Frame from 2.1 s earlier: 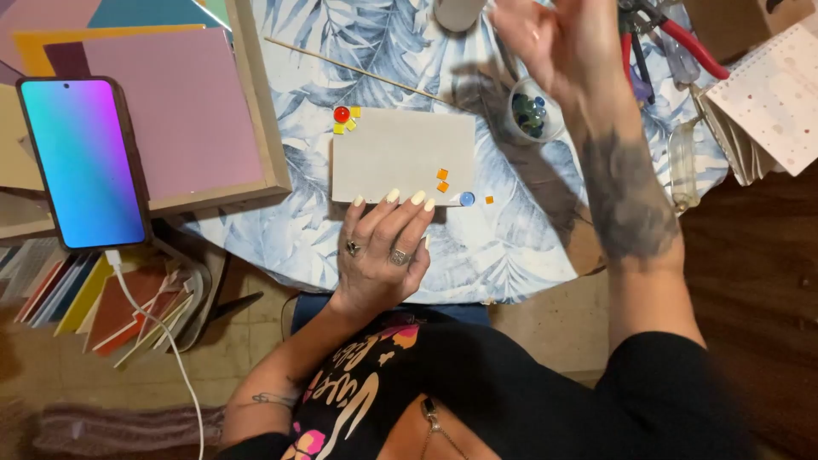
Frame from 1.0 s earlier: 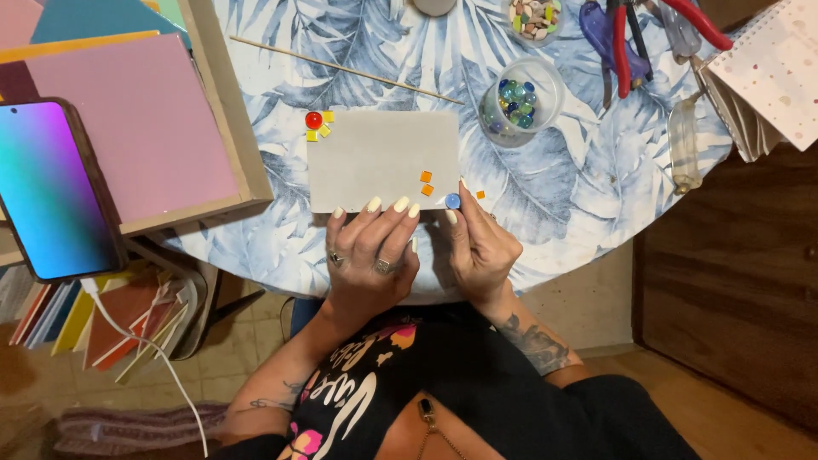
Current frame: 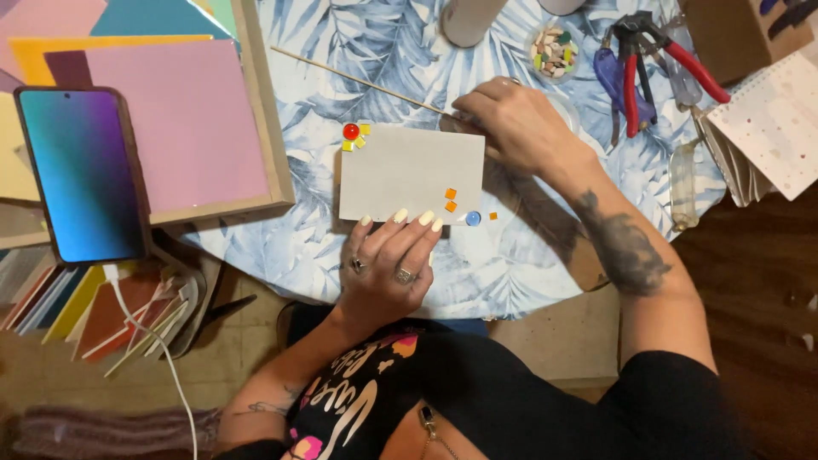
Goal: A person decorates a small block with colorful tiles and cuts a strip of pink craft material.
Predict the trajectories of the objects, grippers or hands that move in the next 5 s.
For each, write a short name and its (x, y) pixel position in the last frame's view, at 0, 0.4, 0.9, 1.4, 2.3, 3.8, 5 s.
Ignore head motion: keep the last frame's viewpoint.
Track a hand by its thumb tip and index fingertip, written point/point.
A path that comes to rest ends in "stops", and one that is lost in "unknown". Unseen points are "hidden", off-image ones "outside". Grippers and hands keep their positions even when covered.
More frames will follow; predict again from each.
long wooden skewer: (373, 87) (358, 87) (418, 36) (577, 101) (540, 102) (572, 104) (598, 112)
right hand: (471, 133)/(460, 107) (446, 118)/(451, 111) (538, 73)/(513, 52) (526, 148)/(509, 154) (484, 160)/(475, 176) (495, 166)/(484, 179) (524, 155)/(508, 164)

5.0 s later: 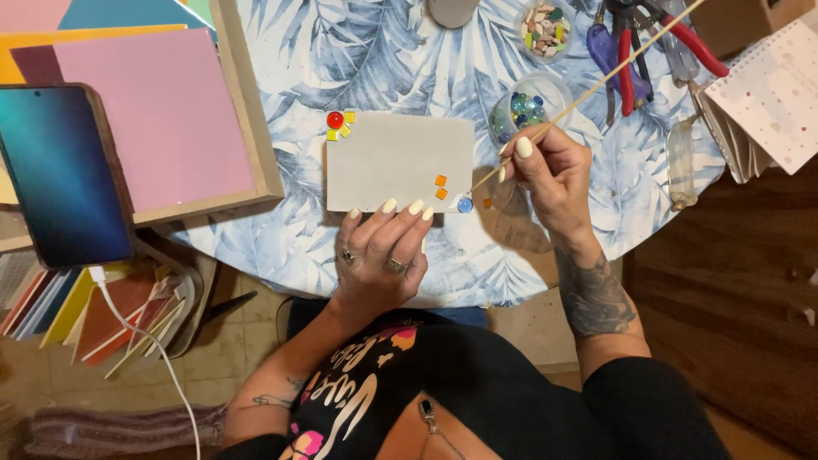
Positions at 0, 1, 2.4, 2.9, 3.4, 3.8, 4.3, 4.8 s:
long wooden skewer: (591, 91) (592, 91) (591, 93) (497, 219) (566, 344) (570, 346) (550, 220) (473, 91)
right hand: (515, 139)/(499, 149) (519, 140)/(503, 150) (517, 146)/(501, 155) (526, 223)/(509, 218) (489, 255)/(479, 240) (486, 251)/(478, 236) (574, 218)/(552, 207) (506, 187)/(518, 181)

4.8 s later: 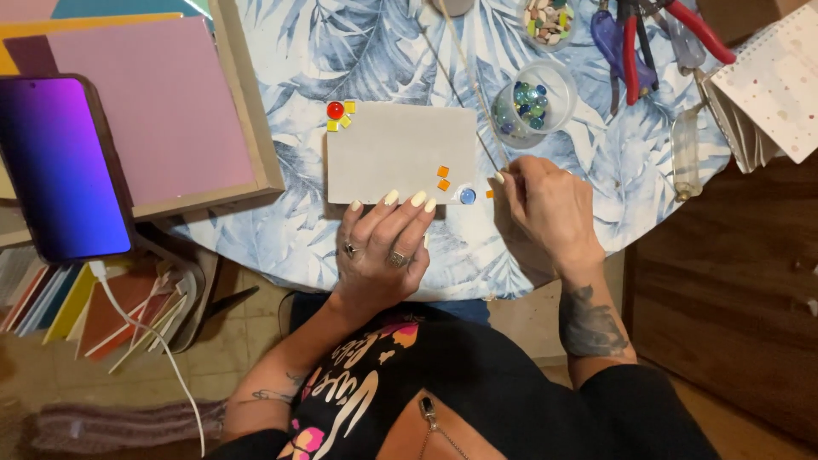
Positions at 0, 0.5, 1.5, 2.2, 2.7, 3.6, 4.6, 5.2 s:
long wooden skewer: (472, 79) (450, 98) stops
small orange square tile: (489, 194) (486, 194) (449, 198) stops
small orange square tile: (442, 171) (442, 171) (442, 171) (442, 171) (438, 174) (466, 175) (467, 181) hidden
left hand: (416, 235)/(434, 207) (420, 235)/(434, 207) (408, 233)/(434, 205) (410, 235)/(439, 208) (448, 231)/(425, 206) (450, 207)/(418, 194) (450, 206)/(417, 191) (447, 214)/(419, 198)
right hand: (506, 177)/(519, 171) (488, 197)/(493, 191) (450, 197)/(459, 193) (472, 167)/(467, 163) (443, 174)/(437, 170) (469, 178)/(477, 169) (477, 179)/(475, 174) (453, 182)/(444, 178)

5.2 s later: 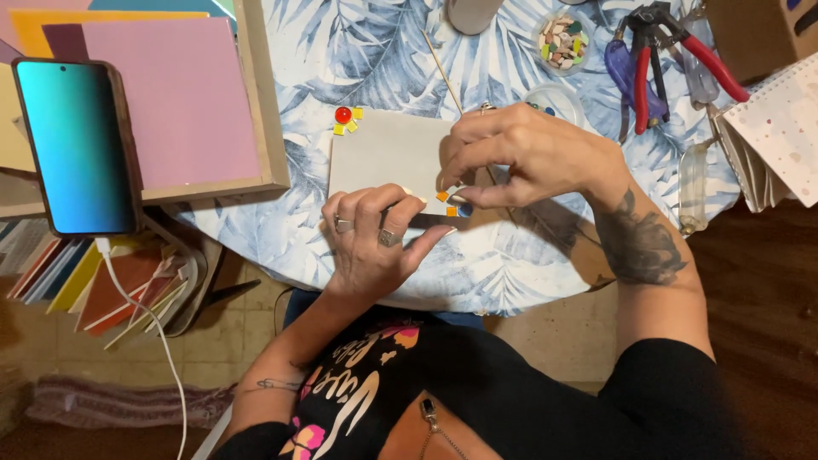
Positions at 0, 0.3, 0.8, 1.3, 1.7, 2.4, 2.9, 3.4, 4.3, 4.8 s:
left hand: (446, 225)/(419, 206) (447, 229)/(419, 207) (446, 227)/(418, 207) (449, 223)/(420, 206) (449, 221)/(421, 203) (448, 217)/(420, 202) (448, 218)/(419, 199) (451, 217)/(425, 204) (445, 207)/(429, 217) (446, 210)/(433, 216)
right hand: (453, 194)/(444, 189) (448, 196)/(445, 186) (461, 197)/(460, 187) (462, 200)/(464, 189) (466, 191)/(463, 192) (483, 182)/(477, 183) (490, 197)/(485, 198) (488, 210)/(483, 210) (499, 205)/(492, 203) (496, 209)/(487, 207)

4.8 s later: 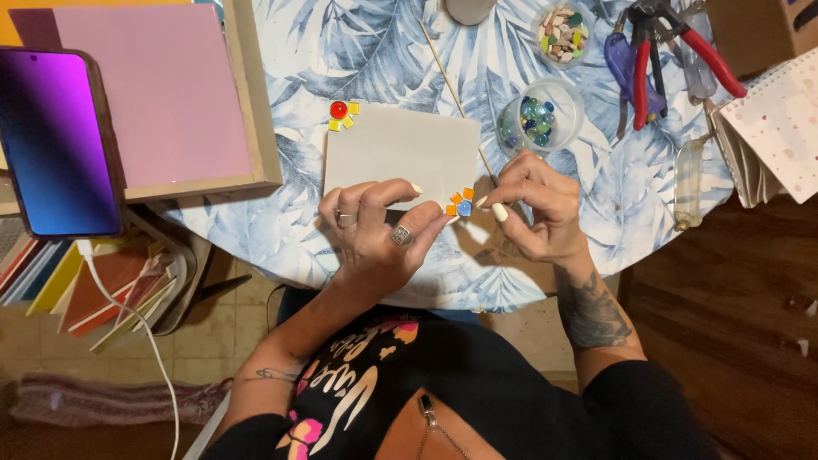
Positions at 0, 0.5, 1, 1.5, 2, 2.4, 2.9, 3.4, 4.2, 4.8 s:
right hand: (496, 210)/(486, 207) (492, 231)/(482, 222) (476, 224)/(462, 217) (475, 224)/(463, 217) (475, 219)/(464, 216) (475, 219)/(467, 218) (495, 237)/(482, 222) (473, 244)/(463, 232) (473, 240)/(463, 230) (493, 239)/(480, 222)

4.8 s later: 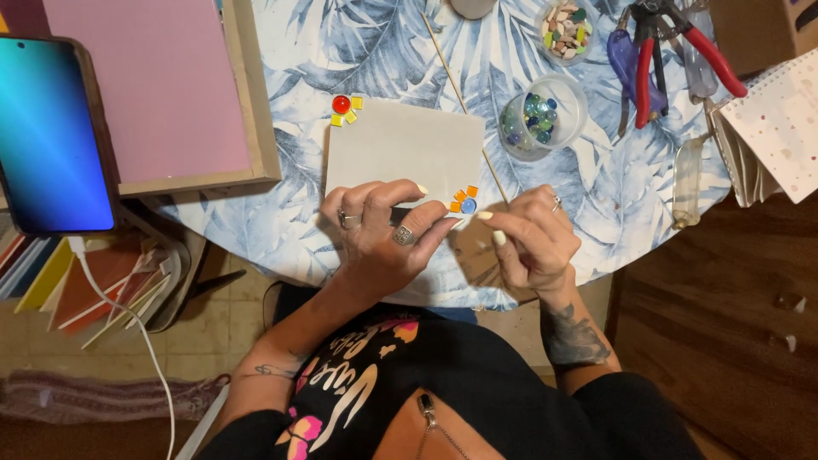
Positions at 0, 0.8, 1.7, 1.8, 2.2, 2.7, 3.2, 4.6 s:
long wooden skewer: (463, 103) (465, 95) (685, 272) (688, 268) (675, 218) (649, 223) (664, 223) (652, 222)
left hand: (455, 217)/(437, 216) (460, 211)/(436, 206) (519, 312)/(507, 264) (504, 309)/(496, 286) (472, 266)/(479, 254) (476, 273)/(467, 265) (462, 230)/(427, 217) (455, 213)/(420, 211)
right hand: (496, 236)/(483, 219) (505, 171)/(501, 158) (590, 292)/(528, 278) (553, 286)/(500, 272) (526, 241)/(488, 242) (515, 246)/(495, 248) (534, 198)/(522, 195) (517, 206)/(490, 203)

